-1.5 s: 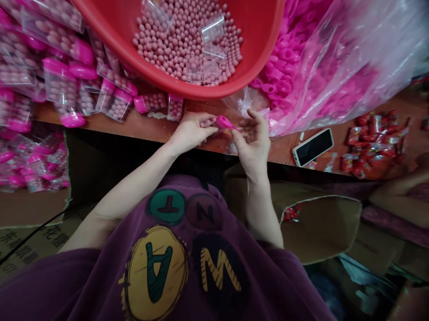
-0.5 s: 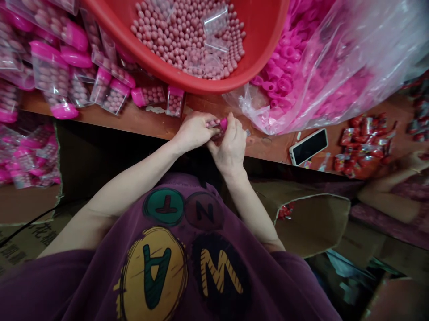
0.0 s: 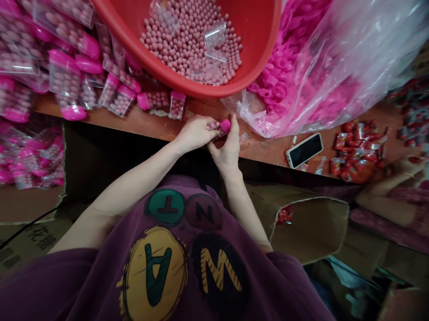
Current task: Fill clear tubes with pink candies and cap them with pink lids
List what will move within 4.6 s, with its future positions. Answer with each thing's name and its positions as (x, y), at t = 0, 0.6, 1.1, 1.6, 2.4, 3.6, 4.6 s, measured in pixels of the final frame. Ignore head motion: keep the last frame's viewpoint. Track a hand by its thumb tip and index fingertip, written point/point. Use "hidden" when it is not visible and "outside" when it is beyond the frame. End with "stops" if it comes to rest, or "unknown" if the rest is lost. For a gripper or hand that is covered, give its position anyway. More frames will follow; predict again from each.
clear candy tube: (217, 130) (205, 119) (195, 108) stops
pink lid: (225, 126) (215, 115) (205, 104) stops
clear candy tube: hidden (192, 121) (220, 120) (223, 125) (218, 123) (221, 126) (220, 129)
pink lid: hidden hidden hidden (245, 112) (231, 129) hidden (228, 118)
left hand: (219, 132)/(217, 133) (206, 119)/(205, 111) (226, 125)/(231, 114) (227, 130)/(227, 120) (217, 130)/(225, 114) (222, 127)/(228, 118) (225, 123)/(227, 119)
right hand: (208, 138)/(230, 116) (212, 121)/(205, 112) (253, 91)/(255, 87) (243, 126)/(244, 107) (240, 136)/(244, 121) unknown

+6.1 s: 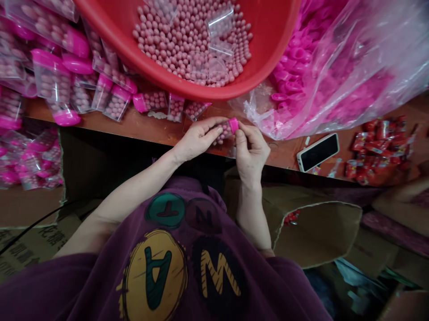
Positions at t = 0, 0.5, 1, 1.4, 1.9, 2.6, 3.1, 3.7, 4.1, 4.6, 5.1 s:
clear candy tube: (223, 132) (224, 133) (221, 133) (222, 133) (218, 133) (219, 136) (219, 138) (219, 137) (215, 131) (216, 126) (218, 128)
pink lid: (233, 125) (234, 126) (231, 126) (232, 127) (231, 130) (231, 136) (230, 139) (228, 136) (226, 129) (228, 122) (231, 126)
left hand: (230, 128)/(232, 123) (229, 127)/(232, 122) (226, 126)/(229, 123) (228, 133)/(232, 125) (228, 143)/(227, 128) (236, 146)/(228, 137) (236, 146)/(227, 141) (231, 145)/(229, 138) (231, 140)/(228, 129) (229, 133)/(227, 122) (228, 135)/(228, 124)
right hand: (238, 131)/(230, 122) (240, 135)/(235, 121) (234, 133)/(230, 122) (236, 136)/(232, 122) (234, 138)/(230, 126) (232, 143)/(231, 129) (231, 146)/(229, 132) (231, 142)/(227, 129) (231, 135)/(225, 121) (234, 129)/(229, 113) (235, 135)/(230, 117)

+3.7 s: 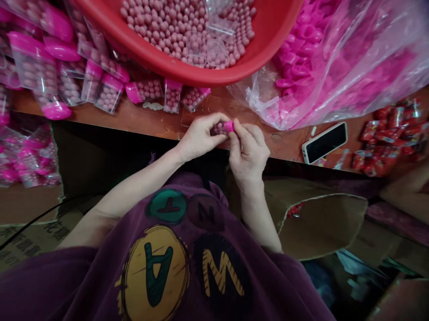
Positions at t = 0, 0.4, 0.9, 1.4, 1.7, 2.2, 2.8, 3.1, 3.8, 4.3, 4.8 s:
clear candy tube: (219, 128) (215, 122) (215, 116) (218, 119) (219, 119) (220, 122) (221, 128) (222, 130) (221, 129) (224, 134) (223, 129)
pink lid: (229, 127) (226, 119) (228, 111) (231, 116) (235, 114) (236, 117) (239, 122) (234, 125) (231, 125) (237, 132) (235, 126)
left hand: (231, 136)/(229, 129) (232, 131)/(228, 119) (229, 123)/(227, 112) (229, 125)/(228, 114) (229, 132)/(225, 111) (234, 133)/(229, 116) (234, 135)/(230, 125) (230, 136)/(230, 128) (233, 137)/(231, 127) (229, 143)/(233, 132) (231, 139)/(234, 127)
right hand: (231, 133)/(227, 119) (232, 125)/(225, 110) (234, 118)/(229, 102) (236, 125)/(230, 106) (239, 123)/(238, 106) (242, 123)/(238, 109) (244, 131)/(240, 114) (239, 133)/(234, 120) (235, 135)/(227, 123) (251, 122)/(241, 114) (253, 113)/(229, 114)

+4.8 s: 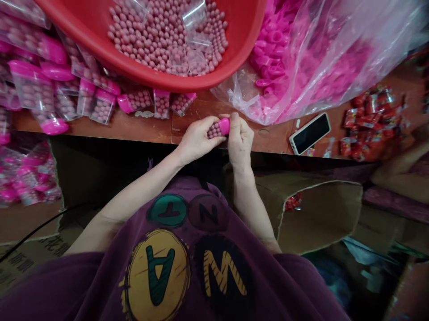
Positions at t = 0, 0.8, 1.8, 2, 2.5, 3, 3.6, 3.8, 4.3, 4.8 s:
clear candy tube: (214, 130) (183, 117) (165, 119) stops
pink lid: (225, 127) (194, 114) (177, 112) stops
clear candy tube: (134, 7) (134, 7) hidden hidden outside outside outside outside outside outside
left hand: (223, 139)/(224, 128) (187, 115)/(191, 112) outside (151, 13)/(153, 9) (138, 9)/outside outside outside outside outside outside
right hand: (237, 113)/(218, 117) (228, 118)/(218, 116) (251, 77)/(234, 79) (222, 4)/(211, 10) (158, 23)/(146, 3) (156, 5)/(162, 23) outside outside outside unknown

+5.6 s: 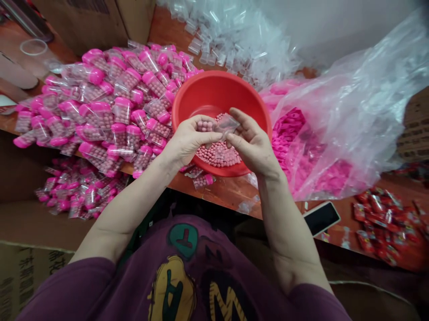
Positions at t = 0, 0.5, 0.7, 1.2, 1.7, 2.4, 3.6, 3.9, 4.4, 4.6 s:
clear candy tube: (204, 126) (185, 115) (183, 116) (178, 112) (209, 127) (237, 178) hidden hidden hidden hidden
clear candy tube: (228, 123) (234, 126) (226, 125) (201, 132) (228, 130) (250, 181) (231, 196) (233, 195) (228, 191) (227, 191)
pink lid: hidden hidden hidden hidden hidden hidden hidden (276, 162) (242, 190) (239, 192)
left hand: (226, 136)/(213, 126) (205, 114)/(194, 111) (201, 112)/(190, 110) (201, 106)/(186, 107) (228, 134)/(225, 126) (257, 195)/(253, 172) (235, 197)/(238, 196) (235, 196)/(238, 196) (231, 194)/(234, 189) (232, 195)/(235, 189)
right hand: (223, 133)/(223, 108) (232, 123)/(230, 119) (229, 122)/(225, 124) (201, 144)/(198, 133) (217, 136)/(226, 112) (261, 185)/(257, 177) (274, 162)/(271, 158) (272, 163)/(272, 161) (244, 195)/(240, 185) (242, 196)/(237, 186)

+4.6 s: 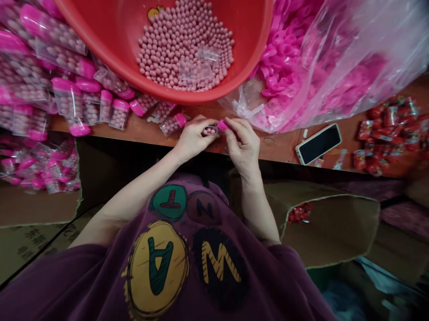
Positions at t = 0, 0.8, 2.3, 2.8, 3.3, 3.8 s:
clear candy tube: (210, 130) (210, 131) (214, 139) (202, 116) (207, 113) (207, 113)
pink lid: (223, 126) (219, 127) (221, 135) (208, 109) hidden hidden
pink lid: hidden hidden hidden hidden (269, 94) (245, 118)
left hand: (217, 135)/(220, 127) (215, 134)/(222, 128) (222, 139)/(222, 140) (210, 118)/(209, 111) (227, 131)/(234, 125) (224, 129)/(228, 120)
right hand: (227, 129)/(220, 119) (225, 135)/(217, 123) (224, 115)/(218, 111) (246, 118)/(240, 113) (272, 91)/(265, 90) (272, 103)/(269, 94)

